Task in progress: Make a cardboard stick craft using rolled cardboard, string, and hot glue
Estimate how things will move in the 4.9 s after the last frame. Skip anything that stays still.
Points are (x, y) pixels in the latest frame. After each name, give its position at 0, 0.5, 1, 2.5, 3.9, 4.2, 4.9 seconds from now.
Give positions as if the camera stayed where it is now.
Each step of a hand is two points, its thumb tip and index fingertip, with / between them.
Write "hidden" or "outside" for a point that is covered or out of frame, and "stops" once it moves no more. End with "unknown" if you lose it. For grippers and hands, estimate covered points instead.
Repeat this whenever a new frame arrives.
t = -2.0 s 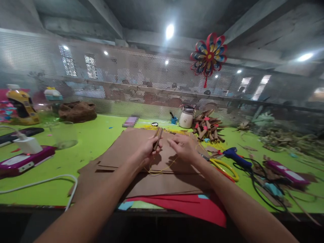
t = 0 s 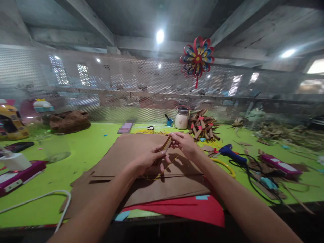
rolled brown cardboard stick: (165, 146) (165, 146) (164, 146) (163, 144) (151, 142) (149, 141) (154, 141)
yellow string: (152, 178) (152, 178) (152, 178) (158, 176) (154, 177) (151, 171) (145, 183)
left hand: (168, 152)/(172, 150) (168, 151)/(172, 155) (168, 150)/(171, 154) (166, 146)/(172, 148) (154, 142)/(156, 141) (152, 143)/(154, 142) (156, 144)/(158, 144)
right hand: (171, 136)/(169, 138) (170, 138)/(170, 138) (170, 137)/(170, 137) (169, 146)/(166, 142) (157, 162)/(157, 167) (155, 172)/(156, 177) (162, 156)/(163, 161)

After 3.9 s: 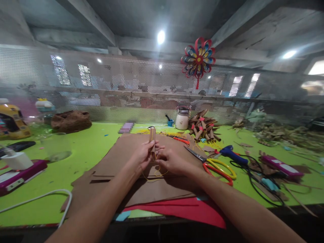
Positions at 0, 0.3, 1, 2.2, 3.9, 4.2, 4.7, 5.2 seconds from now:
yellow string: (154, 177) (152, 171) (146, 183) stops
blue hot glue gun: (231, 153) (231, 153) (231, 153) (231, 153) (231, 153) (228, 155) (224, 152) hidden
left hand: (155, 142)/(157, 142) (153, 143)/(155, 142) (156, 144)/(159, 144) (154, 142)/(156, 141) (159, 147)/(161, 148) (159, 145)/(161, 146) (156, 144)/(159, 145) (155, 144)/(157, 144)
right hand: (158, 162)/(158, 167) (156, 172)/(156, 178) (163, 156)/(164, 161) (166, 151)/(168, 156) (174, 142)/(175, 148) (223, 149)/(226, 153) (231, 158)/(230, 156) unknown

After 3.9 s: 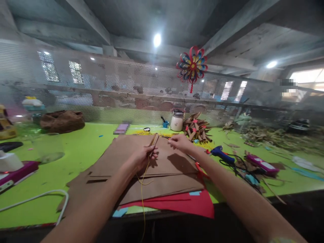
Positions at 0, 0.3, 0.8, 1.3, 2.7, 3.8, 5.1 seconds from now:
blue hot glue gun: (220, 153) (217, 154) (214, 151) hidden (170, 144) stops
right hand: (169, 142)/(170, 148) (213, 149)/(216, 152) (221, 157)/(219, 155) unknown

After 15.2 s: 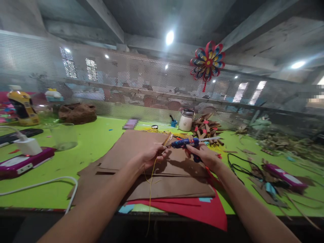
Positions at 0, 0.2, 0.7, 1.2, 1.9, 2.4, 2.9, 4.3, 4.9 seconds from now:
rolled brown cardboard stick: (166, 142) (166, 142) (166, 142) (160, 142) (168, 142) (174, 143) (171, 145) stops
blue hot glue gun: (188, 143) (191, 140) (199, 137) (186, 138) (182, 143) (200, 149) (200, 149) hidden hidden
left hand: (166, 149)/(170, 149) (167, 149)/(171, 148) (166, 149)/(170, 148) (162, 149)/(164, 147) (169, 150)/(172, 148) (171, 152)/(175, 153) (172, 145)/(173, 152) (171, 148)/(172, 155) (173, 149)/(172, 155)
right hand: (188, 146)/(190, 156) (190, 144)/(191, 153) (195, 139)/(196, 143) (185, 144)/(187, 144) (179, 132)/(178, 137) (169, 140)/(174, 131) (171, 139)/(170, 136) (175, 138)/(175, 135) (173, 141)/(172, 136)

